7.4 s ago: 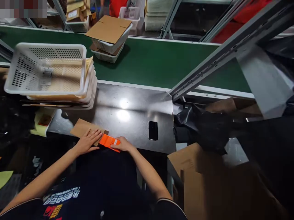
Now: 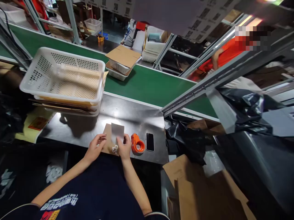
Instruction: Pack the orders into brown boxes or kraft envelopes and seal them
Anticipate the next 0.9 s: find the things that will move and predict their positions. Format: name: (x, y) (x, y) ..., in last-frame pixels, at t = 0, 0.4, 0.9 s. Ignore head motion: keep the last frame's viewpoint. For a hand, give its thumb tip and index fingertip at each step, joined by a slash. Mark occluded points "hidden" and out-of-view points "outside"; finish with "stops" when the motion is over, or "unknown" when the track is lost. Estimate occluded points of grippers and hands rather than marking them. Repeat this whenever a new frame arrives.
white shipping label: (118, 133) (109, 138) (118, 154)
left hand: (107, 142)/(107, 139) (109, 138)/(107, 139) (112, 145)/(108, 147)
right hand: (116, 137)/(117, 134) (112, 139)/(113, 134) (116, 145)/(116, 149)

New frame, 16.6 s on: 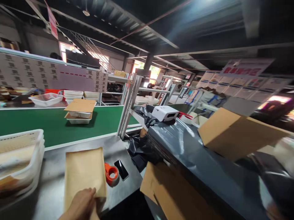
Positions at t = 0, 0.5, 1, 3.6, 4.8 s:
kraft padded envelope: (85, 177) (74, 186) (73, 185) (75, 184) (80, 177)
left hand: (91, 199)/(94, 196) outside/(64, 199) unknown

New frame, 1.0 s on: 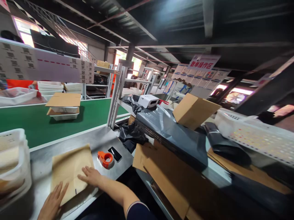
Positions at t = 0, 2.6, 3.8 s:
kraft padded envelope: (73, 176) (75, 174) (78, 169)
right hand: (86, 181)/(83, 177) (97, 180)/(94, 176) (94, 196)/(87, 185)

